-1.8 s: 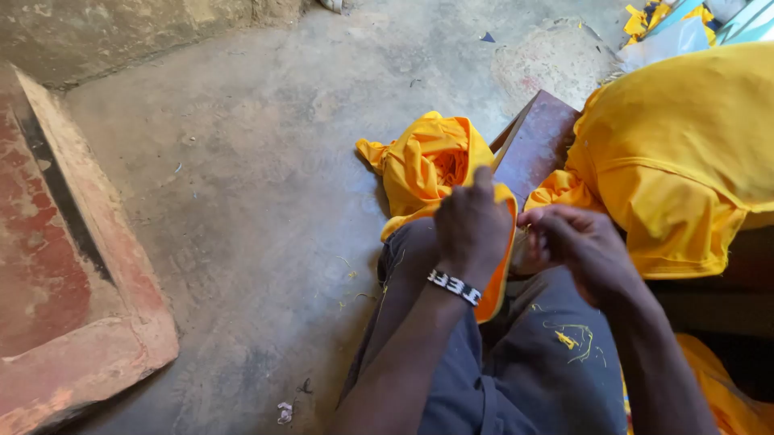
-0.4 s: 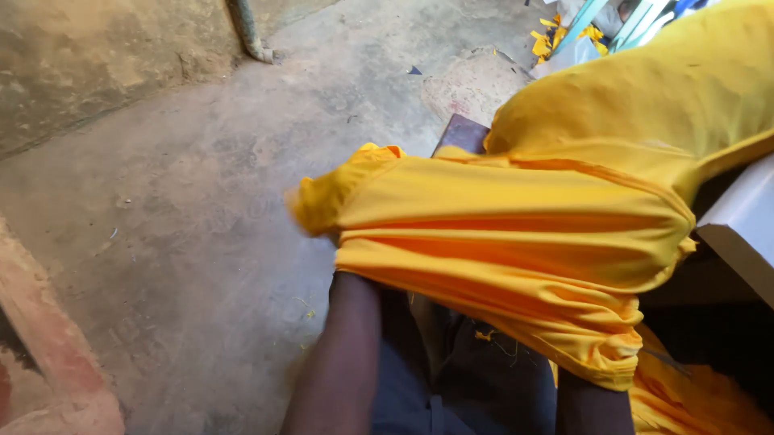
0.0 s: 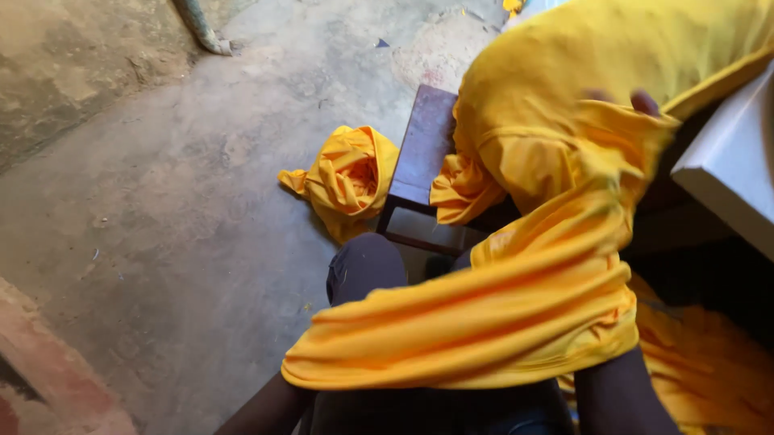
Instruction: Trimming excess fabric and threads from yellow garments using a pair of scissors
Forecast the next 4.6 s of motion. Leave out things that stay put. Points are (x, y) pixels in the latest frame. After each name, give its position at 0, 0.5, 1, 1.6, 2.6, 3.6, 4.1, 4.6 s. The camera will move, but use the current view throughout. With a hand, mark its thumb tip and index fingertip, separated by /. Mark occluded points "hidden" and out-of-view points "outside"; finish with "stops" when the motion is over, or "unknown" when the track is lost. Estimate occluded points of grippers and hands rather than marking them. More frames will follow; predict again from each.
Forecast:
yellow shirt with blue stripes: (496, 308) (445, 283) (447, 279) (458, 280) hidden (661, 337) stops
black-handled tailor's scissors: hidden outside outside outside outside (470, 354) (387, 184) (397, 158)
left hand: (418, 273)/(443, 253) (278, 256)/(289, 249) (403, 303)/(385, 254) (452, 286)/(440, 239) (585, 236)/(592, 233) (447, 364)/(454, 350) (291, 151)/(294, 151) (354, 186)/(356, 191)
right hand: (532, 244)/(516, 236) (592, 324)/(573, 331) (537, 327)/(548, 284) (513, 231)/(503, 244) unknown

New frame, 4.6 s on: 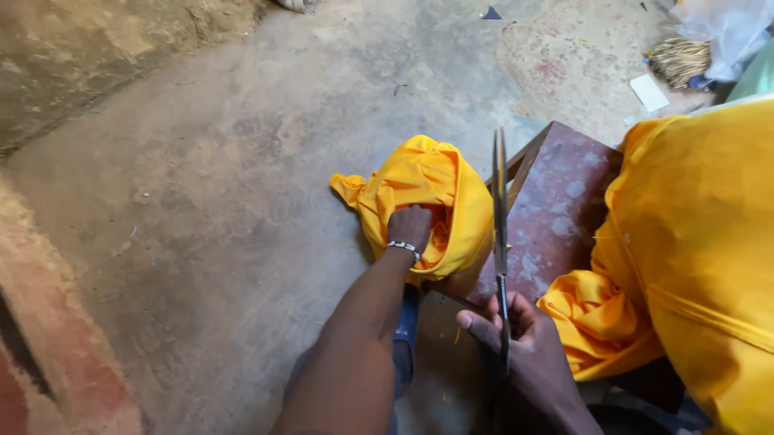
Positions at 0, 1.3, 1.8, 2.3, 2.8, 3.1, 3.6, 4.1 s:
black-handled tailor's scissors: (501, 248) outside hidden outside outside outside outside outside
yellow hemmed garment: (423, 211) outside outside outside outside outside outside outside
left hand: (422, 217)/(423, 221) outside outside outside unknown
right hand: (461, 316)/(494, 320) outside outside outside outside outside outside outside

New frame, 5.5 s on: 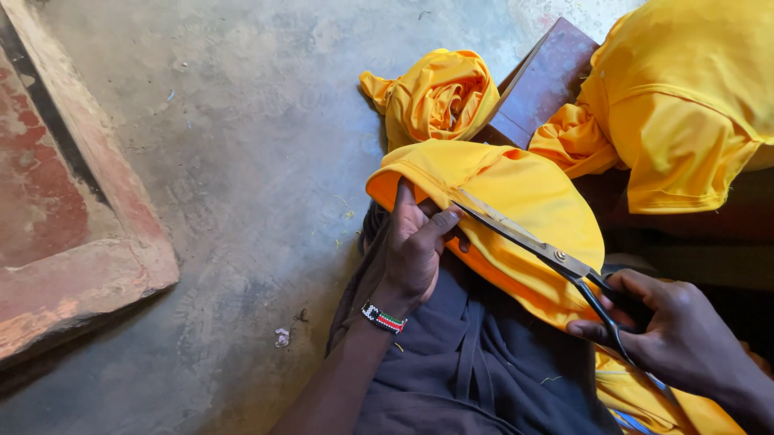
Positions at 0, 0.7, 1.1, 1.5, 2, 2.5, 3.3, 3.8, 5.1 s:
black-handled tailor's scissors: (559, 257) (561, 264) (551, 257) (531, 238) (530, 232) (548, 208) (564, 225) (613, 249) (632, 327)
yellow hemmed garment: (502, 211) (505, 214) (505, 209) (516, 210) (511, 207) (507, 212) (496, 211) (507, 223) (517, 220)
left hand: (456, 211)/(432, 164) (455, 209)/(431, 160) (460, 211)/(436, 159) (472, 218)/(442, 158) (468, 217)/(437, 155) (467, 197)/(441, 154) (535, 315)/(544, 290) (551, 307)/(560, 301) (546, 292)/(547, 288)
right hand: (573, 332)/(608, 319) (577, 338)/(610, 327) (560, 329)/(598, 321) (540, 309)/(588, 290) (541, 308)/(601, 287) (543, 289)/(585, 268) (567, 282)/(603, 275) (615, 308)/(630, 316) (642, 392)/(684, 384)

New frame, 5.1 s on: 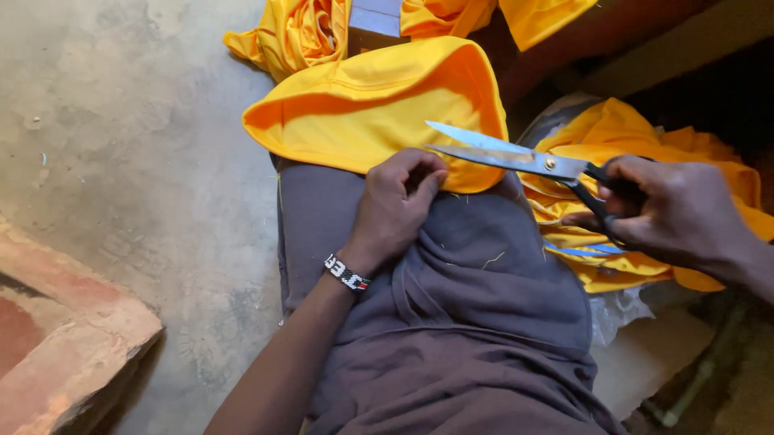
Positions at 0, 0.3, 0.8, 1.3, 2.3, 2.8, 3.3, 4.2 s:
black-handled tailor's scissors: (549, 166) (577, 193) (568, 189) (557, 185) outside outside outside outside
yellow hemmed garment: (381, 115) (391, 114) (389, 126) (385, 127) (332, 112) (321, 64) outside outside
left hand: (443, 174)/(443, 169) (445, 172)/(446, 173) (421, 182)/(428, 172) (420, 187)/(421, 192) (420, 162)/(413, 146) (304, 37)/(344, 50) outside outside
right hand: (576, 223)/(612, 197) (616, 243)/(664, 215) (613, 236)/(660, 212) (631, 235)/(649, 199) (352, 79)/(369, 52) (350, 78)/(383, 54) (370, 11)/(396, 6) outside

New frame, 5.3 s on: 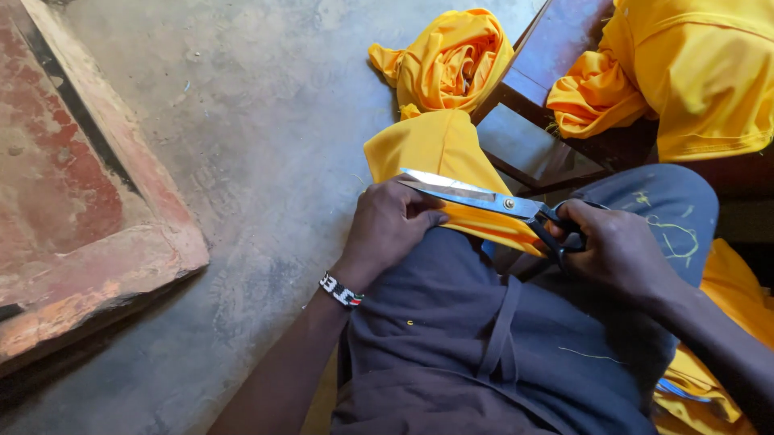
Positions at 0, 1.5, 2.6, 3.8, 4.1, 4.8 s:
black-handled tailor's scissors: (509, 204) (558, 219) (519, 208) outside outside (640, 196)
yellow hemmed garment: (441, 163) (444, 167) (442, 163) (574, 125) (627, 116) (541, 170)
left hand: (445, 213)/(439, 202) (429, 206)/(427, 205) (410, 196)/(421, 202) (400, 133)/(414, 114) outside (601, 239)/(571, 235)
right hand: (548, 242)/(566, 234) (593, 276)/(648, 244) (578, 249)/(605, 228) unknown

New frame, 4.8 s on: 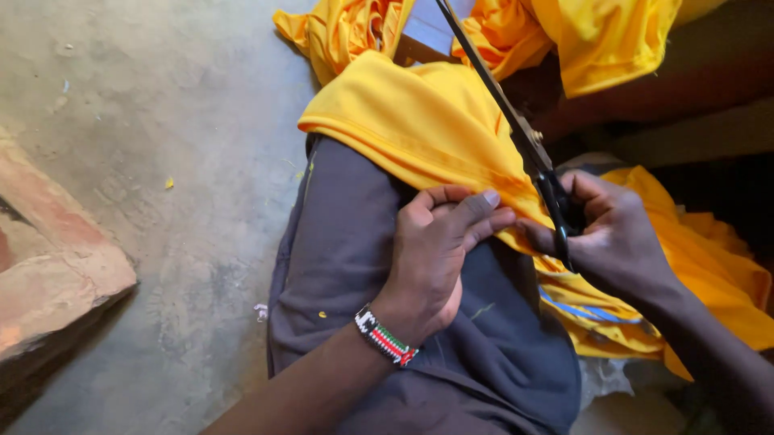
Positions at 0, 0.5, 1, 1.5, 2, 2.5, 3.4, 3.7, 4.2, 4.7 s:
black-handled tailor's scissors: (530, 139) (536, 176) (570, 248) (545, 234) (530, 222) (514, 212) (489, 194) (488, 191) (477, 180) (476, 178)
yellow hemmed garment: (423, 127) (432, 134) (431, 148) (429, 145) (430, 141) (430, 132) (418, 120) (418, 120) (421, 120) (419, 112)
left hand: (490, 194)/(464, 195) (516, 197)/(493, 180) (480, 218)/(463, 204) (483, 224)/(456, 210) (488, 224)/(458, 201) (457, 204)/(440, 179) (438, 194)/(405, 149) (435, 192)/(404, 145) (426, 176)/(401, 145) (401, 160)/(380, 130)
right hand: (521, 228)/(552, 221) (535, 268)/(581, 247) (580, 338)/(631, 312) (555, 315)/(619, 297) (537, 305)/(607, 279) (520, 304)/(580, 263) (494, 293)/(553, 243) (500, 270)/(556, 250) (484, 278)/(549, 224) (484, 270)/(543, 229)

